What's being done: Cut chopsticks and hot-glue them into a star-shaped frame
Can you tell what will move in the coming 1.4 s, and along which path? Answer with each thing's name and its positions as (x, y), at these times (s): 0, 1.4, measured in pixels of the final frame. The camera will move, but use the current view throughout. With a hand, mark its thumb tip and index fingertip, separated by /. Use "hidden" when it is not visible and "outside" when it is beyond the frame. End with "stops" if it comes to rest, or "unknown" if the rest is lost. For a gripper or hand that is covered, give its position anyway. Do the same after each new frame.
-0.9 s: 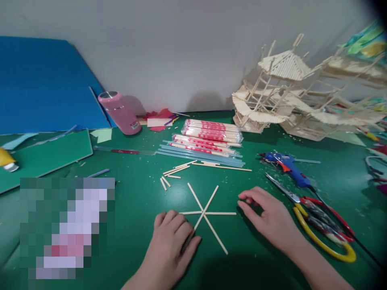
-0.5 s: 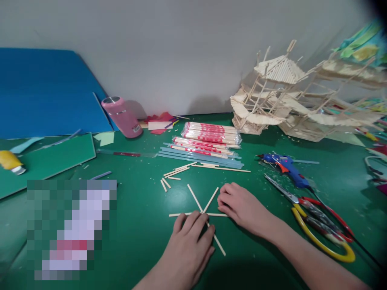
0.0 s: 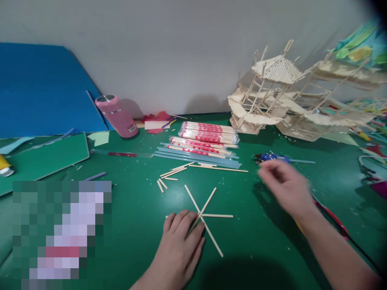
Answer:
left hand: (200, 238)/(209, 226) (167, 225)/(171, 215)
right hand: (265, 171)/(264, 166) (233, 218)/(226, 214)

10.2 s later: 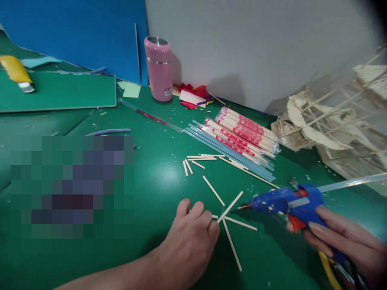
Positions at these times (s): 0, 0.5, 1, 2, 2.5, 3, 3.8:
blue hot glue gun: hidden (354, 211) (341, 212) stops
left hand: (210, 232)/(211, 239) (205, 212)/(205, 214) (203, 211)/(203, 217) (205, 211)/(205, 217) (207, 211)/(208, 216) (207, 212)/(208, 217) (225, 237)/(218, 231)

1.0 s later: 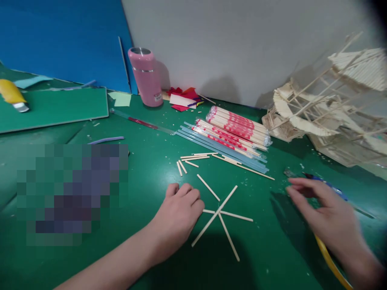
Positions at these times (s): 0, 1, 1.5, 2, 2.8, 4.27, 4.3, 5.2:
short cut chopstick piece: (208, 187) (208, 187) (207, 186) (209, 187) (209, 193) stops
left hand: (198, 208)/(199, 214) (200, 208)/(201, 214) (202, 208)/(204, 213) (202, 209)/(204, 214) (220, 230)/(214, 225) (198, 207)/(203, 205) (198, 207)/(203, 206) (207, 209)/(207, 217)
right hand: (292, 194)/(291, 186) (220, 188)/(217, 192) (212, 190)/(218, 191) (213, 188)/(218, 195) (214, 194)/(213, 199) (248, 216)/(243, 215) (248, 221)/(244, 220) (230, 224)/(228, 232)

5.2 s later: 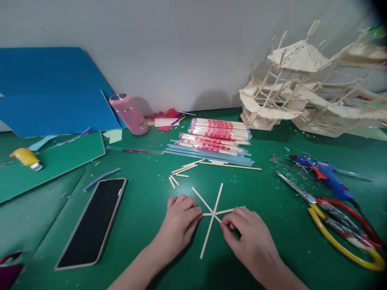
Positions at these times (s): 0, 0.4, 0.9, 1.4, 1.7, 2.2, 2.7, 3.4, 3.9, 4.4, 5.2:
left hand: (200, 214)/(203, 221) (199, 213)/(203, 220) (199, 214)/(204, 221) (198, 214)/(203, 221) (198, 214)/(203, 222) (201, 214)/(203, 221) (203, 220)/(207, 220) (206, 215)/(210, 221) (208, 216)/(214, 221) (209, 216)/(215, 220) (194, 217)/(198, 216)
right hand: (225, 222)/(225, 231) (225, 222)/(225, 230) (225, 222)/(225, 230) (225, 222)/(224, 230) (224, 222)/(225, 230) (224, 223)/(224, 230) (227, 225)/(226, 229) (221, 220)/(223, 226) (222, 219)/(224, 228) (223, 220)/(224, 228) (308, 184)/(310, 180)

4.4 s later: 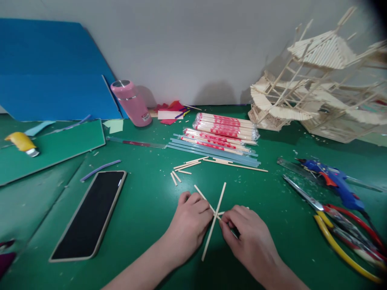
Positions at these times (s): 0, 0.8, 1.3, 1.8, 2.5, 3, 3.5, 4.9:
blue hot glue gun: (331, 178) (331, 178) (316, 176) (303, 174) (265, 181) (271, 211) (269, 214) (268, 214)
left hand: (212, 216)/(217, 220) (196, 217)/(200, 215) (199, 215)/(202, 220) (202, 221)/(208, 221) (203, 219)/(208, 218) (199, 216)/(206, 220) stops
right hand: (225, 221)/(226, 229) (319, 191)/(321, 187) unknown

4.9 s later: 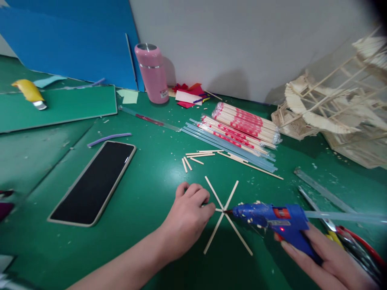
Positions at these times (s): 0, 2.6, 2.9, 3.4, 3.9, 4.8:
right hand: (289, 252)/(283, 224) (299, 255)/(290, 228) (297, 253)/(286, 231) (293, 258)/(285, 231) (298, 260)/(290, 230) (293, 258)/(284, 231)

